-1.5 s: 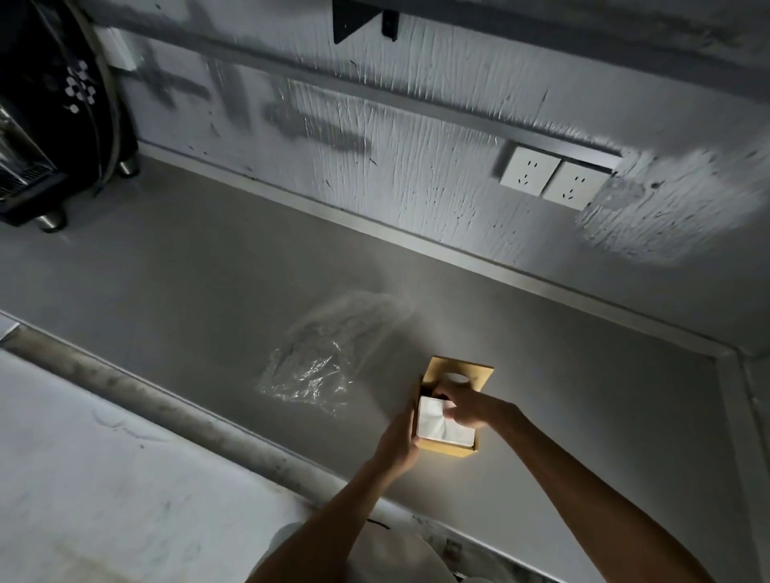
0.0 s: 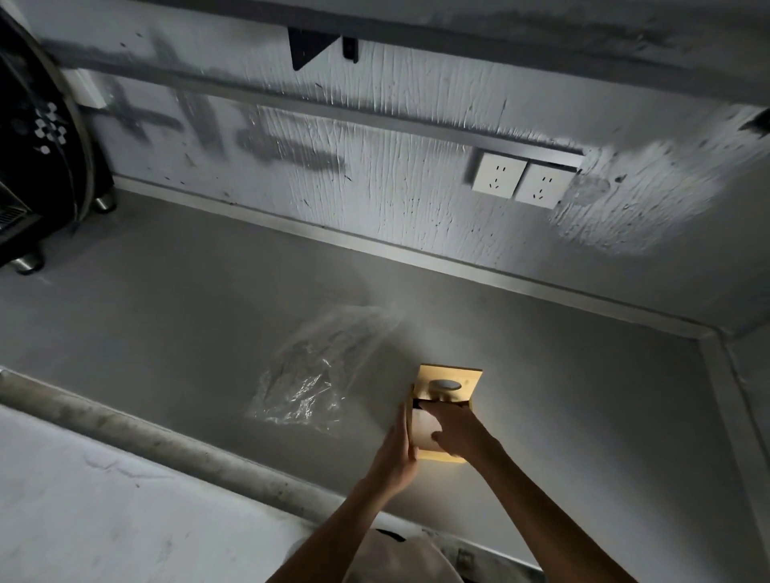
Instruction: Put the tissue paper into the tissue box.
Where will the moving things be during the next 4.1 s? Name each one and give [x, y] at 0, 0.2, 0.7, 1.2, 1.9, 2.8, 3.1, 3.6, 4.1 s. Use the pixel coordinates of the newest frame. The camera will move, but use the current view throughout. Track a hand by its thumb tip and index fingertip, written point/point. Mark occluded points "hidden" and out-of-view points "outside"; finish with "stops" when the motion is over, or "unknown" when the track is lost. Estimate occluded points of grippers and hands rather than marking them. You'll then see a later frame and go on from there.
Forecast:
white tissue stack: [428, 429] [465, 444] [465, 444] [465, 444] hidden hidden hidden hidden hidden
wooden tissue box: [443, 416] [442, 418] [449, 426] [487, 446] [491, 452] [484, 450] [485, 450] [498, 359] [486, 367]
left hand: [414, 445]/[401, 402] [420, 435]/[422, 407] [424, 428]/[424, 409] [468, 442]/[463, 433] [479, 452]/[479, 434] [463, 458]/[451, 432] [456, 420]/[458, 434] [491, 365]/[494, 357] [481, 379]/[472, 362]
right hand: [430, 434]/[420, 402] [466, 423]/[464, 409] [476, 448]/[477, 414] [519, 472]/[532, 445] [529, 462]/[522, 446] [513, 469]/[529, 459] [555, 465]/[521, 463] [554, 363]/[523, 364] [526, 355]/[509, 370]

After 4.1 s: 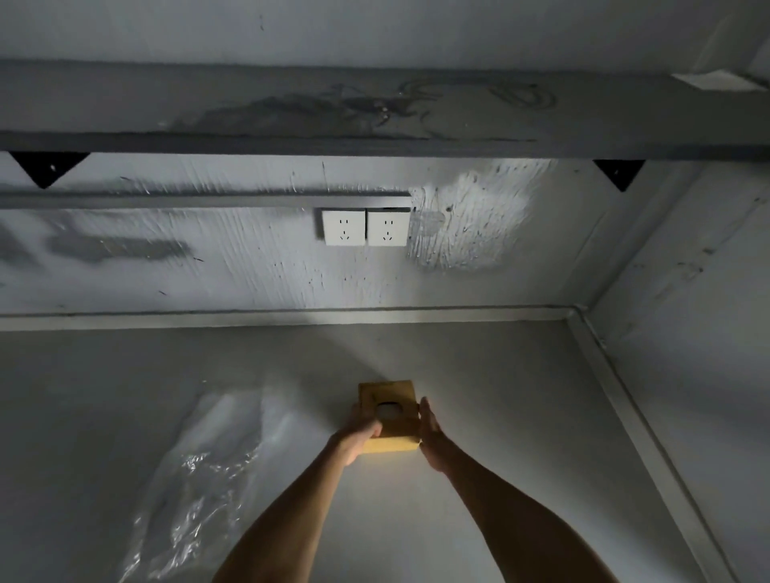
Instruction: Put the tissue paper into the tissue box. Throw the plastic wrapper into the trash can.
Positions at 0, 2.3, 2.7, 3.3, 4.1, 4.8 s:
wooden tissue box: [389, 416] [391, 436] [391, 436] hidden hidden hidden
clear plastic wrapper: [199, 487] outside outside outside outside outside
left hand: [379, 437]/[372, 416] outside outside outside outside outside
right hand: [418, 393]/[414, 408] outside outside outside outside outside

